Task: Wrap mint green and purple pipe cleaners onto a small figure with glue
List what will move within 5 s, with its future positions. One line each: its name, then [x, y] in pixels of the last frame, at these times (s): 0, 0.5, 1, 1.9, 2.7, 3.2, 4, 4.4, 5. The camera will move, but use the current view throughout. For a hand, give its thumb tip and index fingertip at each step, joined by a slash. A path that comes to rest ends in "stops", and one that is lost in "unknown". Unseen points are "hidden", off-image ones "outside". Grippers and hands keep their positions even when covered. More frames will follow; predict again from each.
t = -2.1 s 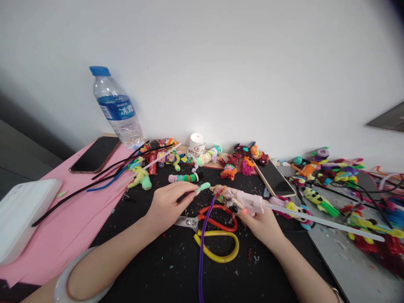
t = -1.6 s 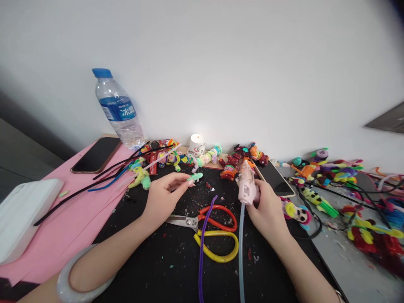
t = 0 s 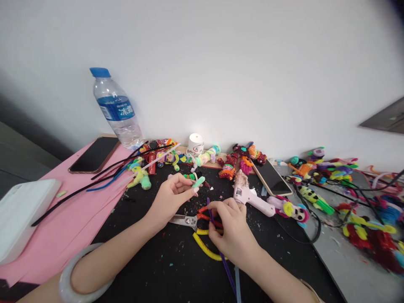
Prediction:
small mint green pipe cleaner figure: [199, 183] [199, 185] [204, 198] [207, 206] stops
purple pipe cleaner: [222, 255] [228, 245] [239, 249] [241, 258] [258, 256] [261, 245] [278, 237] [237, 204] [243, 217]
left hand: [199, 189]/[191, 186] [201, 191]/[195, 179] [206, 206]/[204, 191] [213, 214]/[207, 201] [211, 212]/[204, 198] [212, 213]/[205, 198] [213, 214]/[205, 200] [213, 213]/[205, 199] [213, 214]/[208, 202]
right hand: [215, 222]/[207, 210] [224, 210]/[227, 200] [234, 207]/[228, 213] [234, 201]/[232, 213] [263, 193]/[262, 196] [239, 205]/[241, 208] [256, 199]/[256, 212] [243, 207]/[244, 214] [224, 205]/[223, 217]

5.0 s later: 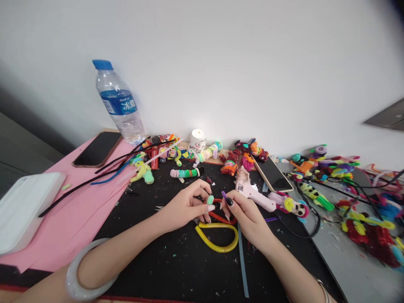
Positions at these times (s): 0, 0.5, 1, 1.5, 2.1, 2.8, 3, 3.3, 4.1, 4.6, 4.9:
small mint green pipe cleaner figure: [210, 200] [211, 200] [212, 202] [212, 204] [213, 205] [214, 207] [214, 206] [214, 206] [212, 209] [211, 216] [210, 225]
left hand: [216, 208]/[211, 196] [215, 207]/[212, 196] [214, 207]/[213, 198] [214, 208]/[213, 200] [215, 211]/[213, 204] [216, 212]/[212, 205] [216, 212]/[216, 203] [217, 210]/[217, 207] [216, 206]/[215, 208] [215, 212]/[215, 216] [215, 221]/[216, 226]
right hand: [227, 199]/[225, 211] [225, 205]/[223, 208] [223, 207]/[222, 215] [224, 208]/[221, 215] [225, 209]/[226, 220] [223, 211]/[225, 221] [223, 210]/[224, 219] [223, 210]/[224, 220] [224, 212]/[222, 218] [222, 215]/[224, 221] [219, 219]/[222, 225]

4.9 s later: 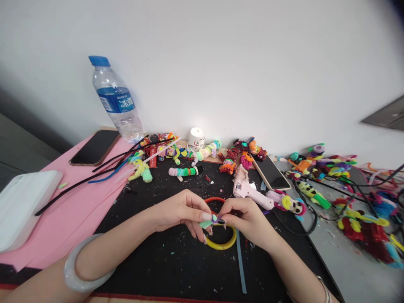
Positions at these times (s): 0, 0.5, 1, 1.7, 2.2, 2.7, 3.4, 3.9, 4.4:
small mint green pipe cleaner figure: [208, 222] [211, 211] [205, 206] [203, 203] [209, 202] [211, 200] [206, 194] [205, 190] [201, 184]
purple pipe cleaner: [241, 215] [233, 205] [243, 208] [241, 208] [242, 211] [242, 211] [234, 209] [231, 206] [222, 204]
left hand: [212, 219]/[213, 223] [213, 211]/[214, 213] [209, 203]/[208, 207] [207, 199]/[205, 202] [212, 199]/[208, 201] [211, 199]/[212, 197] [208, 196]/[208, 190] [207, 191]/[205, 189] [202, 184]/[201, 182]
right hand: [217, 216]/[220, 223] [223, 210]/[219, 206] [254, 182]/[249, 176] [251, 186]/[251, 173] [220, 206]/[216, 207] [222, 204]/[218, 209] [221, 206]/[214, 200] [225, 204]/[219, 201] [226, 206]/[216, 196]

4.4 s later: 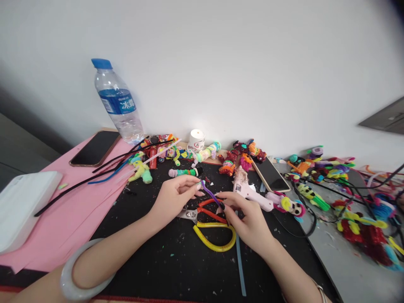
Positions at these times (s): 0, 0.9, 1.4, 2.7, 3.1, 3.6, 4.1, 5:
small mint green pipe cleaner figure: [201, 185] [203, 190] [206, 196] [202, 187] [211, 201] [209, 203] [211, 209] [211, 209]
purple pipe cleaner: [222, 205] [260, 210] [260, 191] [256, 215] [277, 241] [289, 248] [286, 254] [296, 260]
left hand: [202, 186]/[201, 183] [203, 191]/[204, 187] [207, 197]/[207, 194] [200, 189]/[197, 194] [207, 204]/[208, 209] [209, 207]/[210, 207] [212, 215]/[213, 204] [185, 167]/[184, 167]
right hand: [225, 207]/[216, 198] [226, 209]/[225, 204] [240, 197]/[234, 193] [226, 208]/[225, 197] [224, 204]/[222, 196] [219, 206]/[215, 200] [216, 213]/[214, 209] [218, 213]/[216, 210]

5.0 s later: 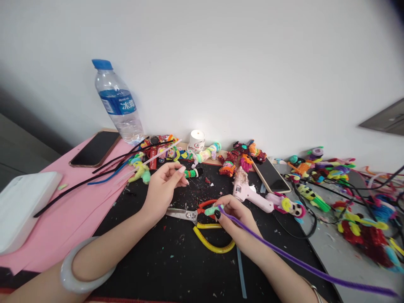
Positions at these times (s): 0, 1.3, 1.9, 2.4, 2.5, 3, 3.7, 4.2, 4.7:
small mint green pipe cleaner figure: [211, 210] [214, 208] [216, 205] [214, 216] [212, 214] [211, 208] [206, 201] stops
purple pipe cleaner: [297, 262] [284, 260] [281, 258] [271, 260] [290, 266] [294, 245] [279, 246] [283, 253] [278, 236]
left hand: [185, 168]/[184, 167] [196, 178]/[197, 175] [208, 197]/[199, 208] [216, 215]/[206, 207] [215, 213]/[205, 205] [214, 214]/[211, 205] [210, 207]/[208, 200] [202, 204]/[202, 211] [204, 204]/[201, 209]
right hand: [219, 214]/[216, 211] [221, 214]/[219, 208] [223, 209]/[221, 205] [217, 221]/[208, 215] [216, 222]/[209, 211] [219, 214]/[215, 204] [222, 211]/[218, 211] [222, 214]/[214, 209] [221, 212]/[216, 206]

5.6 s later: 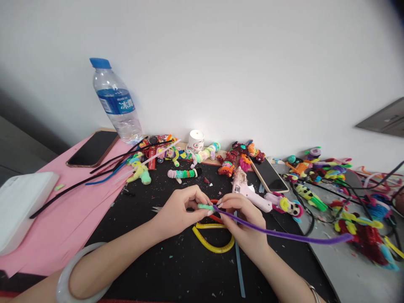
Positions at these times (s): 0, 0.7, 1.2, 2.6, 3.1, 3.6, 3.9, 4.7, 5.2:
pale pink hot glue gun: [244, 188] [244, 188] [244, 188] [256, 186] [242, 200] stops
small mint green pipe cleaner figure: [206, 207] [209, 216] [209, 212] [197, 183] [200, 188] [201, 190] [202, 190] [202, 189] [201, 186]
purple pipe cleaner: [279, 234] [287, 228] [264, 196] [225, 160] [235, 175] [236, 177] [233, 170] stops
left hand: [212, 211]/[207, 208] [213, 218]/[208, 221] [211, 216]/[209, 217] [196, 187]/[192, 188] [198, 190]/[197, 193] [199, 192]/[198, 194] [200, 192]/[199, 195] [198, 191]/[199, 196] [197, 190]/[196, 194]
right hand: [222, 211]/[221, 210] [221, 212]/[223, 220] [221, 205]/[220, 207] [249, 193]/[243, 182] [229, 206]/[223, 197] stops

